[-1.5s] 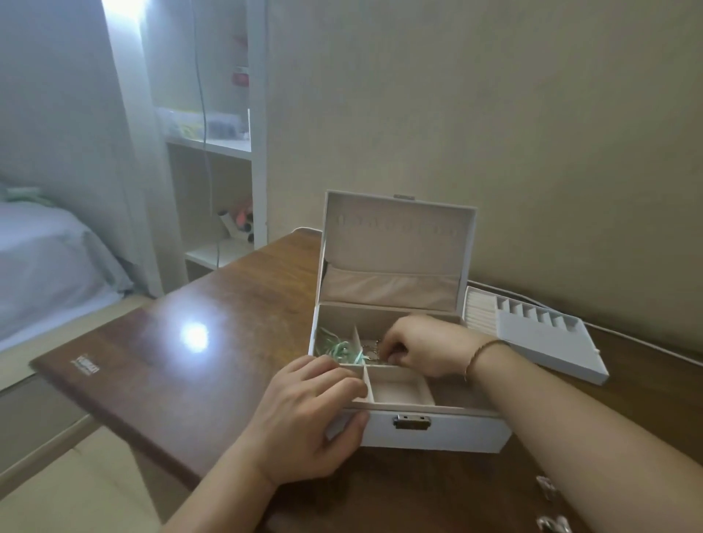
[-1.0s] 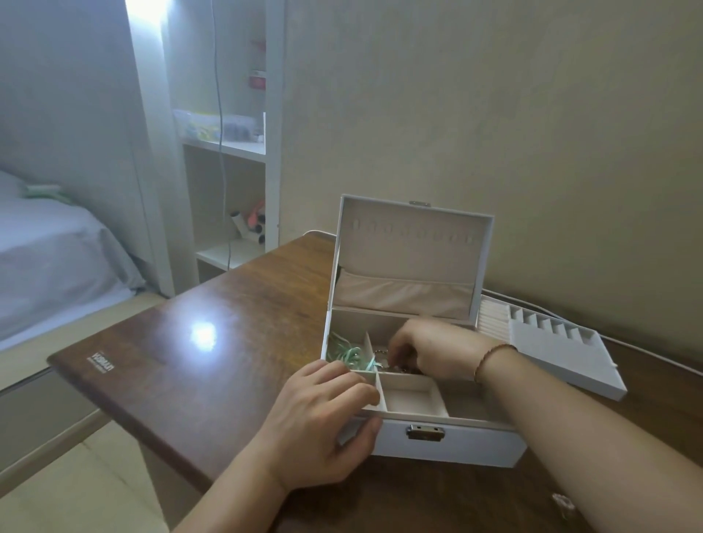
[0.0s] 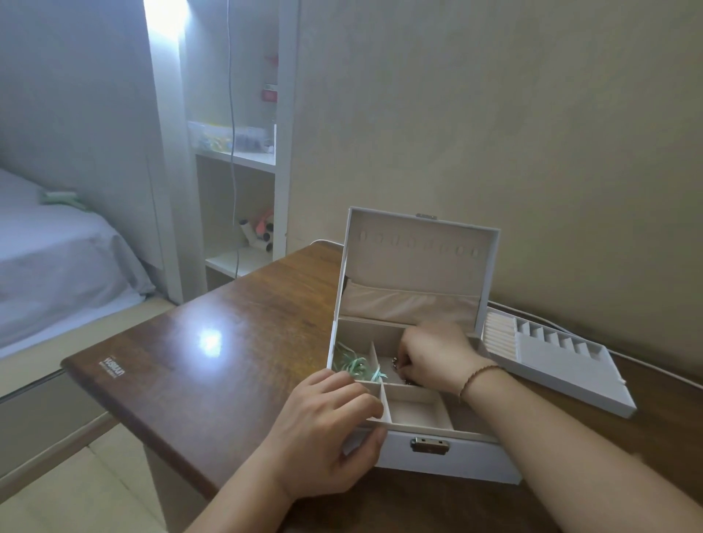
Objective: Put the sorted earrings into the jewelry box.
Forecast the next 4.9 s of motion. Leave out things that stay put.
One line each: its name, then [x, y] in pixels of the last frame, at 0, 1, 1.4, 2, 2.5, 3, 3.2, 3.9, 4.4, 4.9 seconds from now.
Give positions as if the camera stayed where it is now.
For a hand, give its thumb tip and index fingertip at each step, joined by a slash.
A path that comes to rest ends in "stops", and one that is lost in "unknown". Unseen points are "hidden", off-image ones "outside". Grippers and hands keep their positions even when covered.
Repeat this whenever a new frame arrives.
pale lilac flower earrings: hidden hidden hidden outside outside outside outside outside [697, 452] [472, 381]
left hand: [383, 421]/[373, 420] [379, 416]/[362, 425] [361, 397]/[351, 392] [361, 391]/[351, 381] [466, 499]/[444, 465] outside outside outside [585, 458]/[558, 438] [528, 458]/[494, 454]
right hand: [400, 360]/[407, 359] [404, 346]/[386, 316] [657, 425]/[614, 409] [655, 488]/[626, 455] outside outside outside outside [668, 433]/[668, 417] [466, 363]/[455, 350]

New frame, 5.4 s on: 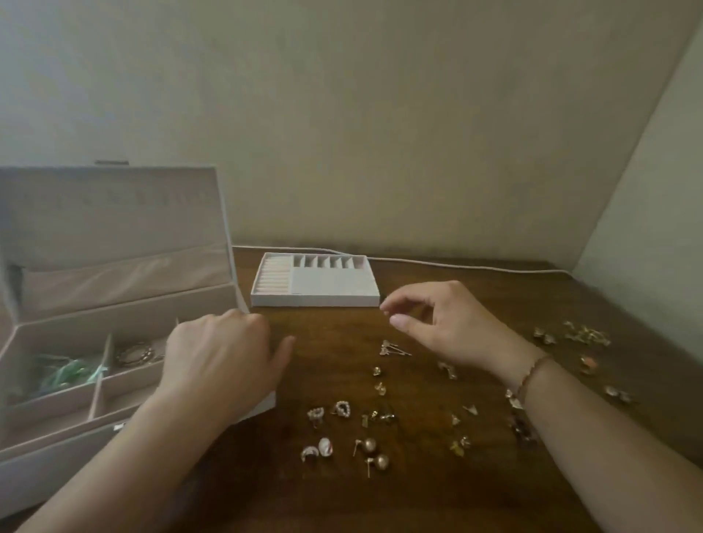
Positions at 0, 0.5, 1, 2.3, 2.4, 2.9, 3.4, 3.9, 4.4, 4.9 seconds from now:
gold dangling earrings: [587, 334] [582, 334] [559, 295] [557, 313] [536, 281] [72, 386] [12, 434] stops
left hand: [306, 325]/[264, 340] [301, 339]/[253, 362] [276, 351]/[241, 358] [338, 379]/[333, 342] [253, 369]/[246, 332] [53, 428]/outside [46, 437]/[21, 359] [332, 428]/[336, 400] [404, 405]/[408, 372] [385, 436]/[400, 397]
right hand: [389, 316]/[375, 307] [593, 352]/[571, 330] [567, 303]/[562, 299] [564, 330]/[564, 324] [534, 287]/[542, 285] [57, 394]/[35, 390] [175, 325]/[125, 327] [419, 327]/[401, 319] [496, 340]/[473, 321] [573, 331]/[564, 325]

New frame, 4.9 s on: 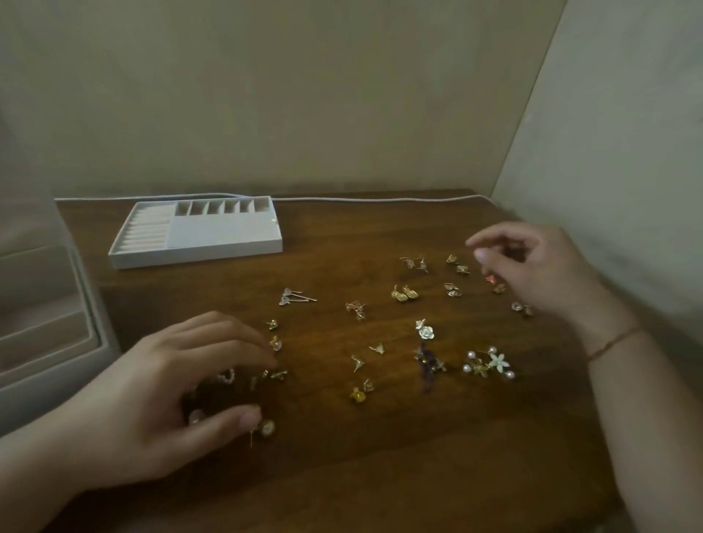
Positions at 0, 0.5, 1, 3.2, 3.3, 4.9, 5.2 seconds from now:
pearl and flower earrings: [489, 364] [489, 364] [484, 366] outside stops
left hand: [259, 402]/[281, 352] [247, 389]/[260, 333] [265, 381]/[285, 336] unknown
right hand: [474, 251]/[464, 245] [510, 267]/[506, 262] [479, 378]/[468, 364] unknown

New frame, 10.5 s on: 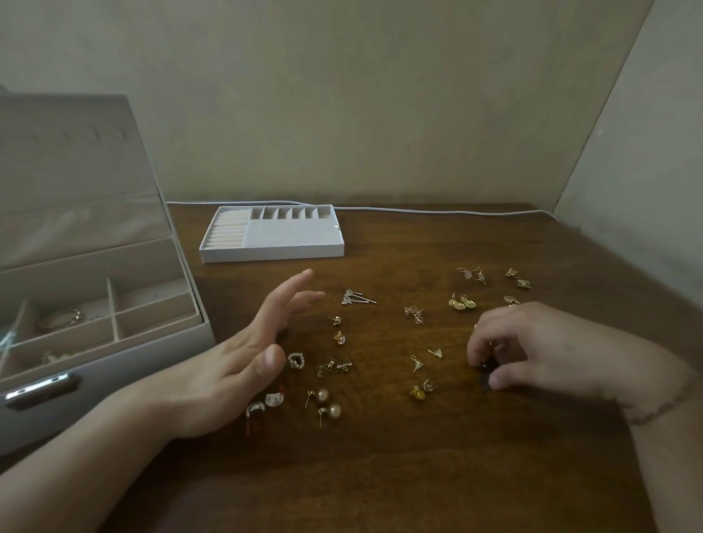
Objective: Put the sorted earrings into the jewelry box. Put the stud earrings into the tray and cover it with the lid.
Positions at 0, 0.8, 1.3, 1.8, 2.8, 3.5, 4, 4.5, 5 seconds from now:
white divided tray: [274, 233] [274, 233] [274, 233] [274, 233] hidden [318, 254] [331, 261] [316, 257] [315, 258]
white tray lid: [293, 233] [293, 233] [293, 233] [293, 233] hidden [313, 252] [342, 258] [280, 211] [215, 269]
dark purple drop earrings: [489, 363] [478, 358] [141, 290] hidden hidden hidden hidden hidden hidden
left hand: [312, 369]/[333, 281] [278, 352]/[314, 277] [307, 355]/[330, 314] unknown
right hand: [480, 385]/[464, 370] [475, 350]/[476, 342] [169, 260]/[167, 254] unknown

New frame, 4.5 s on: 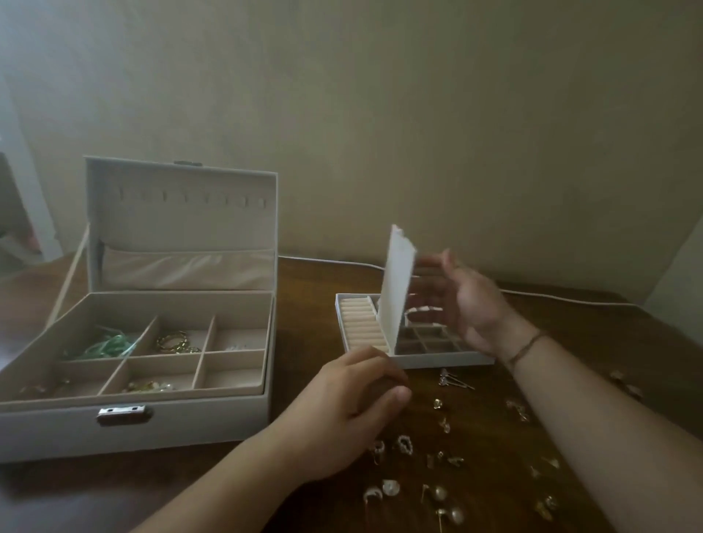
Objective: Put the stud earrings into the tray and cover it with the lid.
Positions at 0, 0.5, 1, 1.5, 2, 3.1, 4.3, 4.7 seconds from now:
white divided tray: [412, 330] [409, 330] [409, 330] [409, 330] [409, 330] [416, 331] [432, 353] [431, 352]
white tray lid: [397, 288] [335, 337] stops
long silver earrings: [454, 380] [454, 380] [445, 381] [394, 315] hidden hidden [411, 343] [411, 343]
rose gold stud earrings: [517, 410] [517, 410] hidden hidden hidden [520, 413] [522, 385] [523, 389]
left hand: [410, 386]/[415, 376] [396, 376]/[397, 356] [392, 376]/[391, 360] [394, 375]/[394, 363] [392, 378]/[392, 365] [404, 369]/[414, 339] [402, 379]/[416, 360] [402, 382]/[413, 364]
right hand: [436, 253]/[406, 270] [467, 363]/[458, 358] [449, 383]/[447, 385] [406, 315]/[403, 317] [393, 309]/[382, 312] [515, 418]/[508, 404] [532, 379]/[524, 383] [534, 384]/[521, 384]

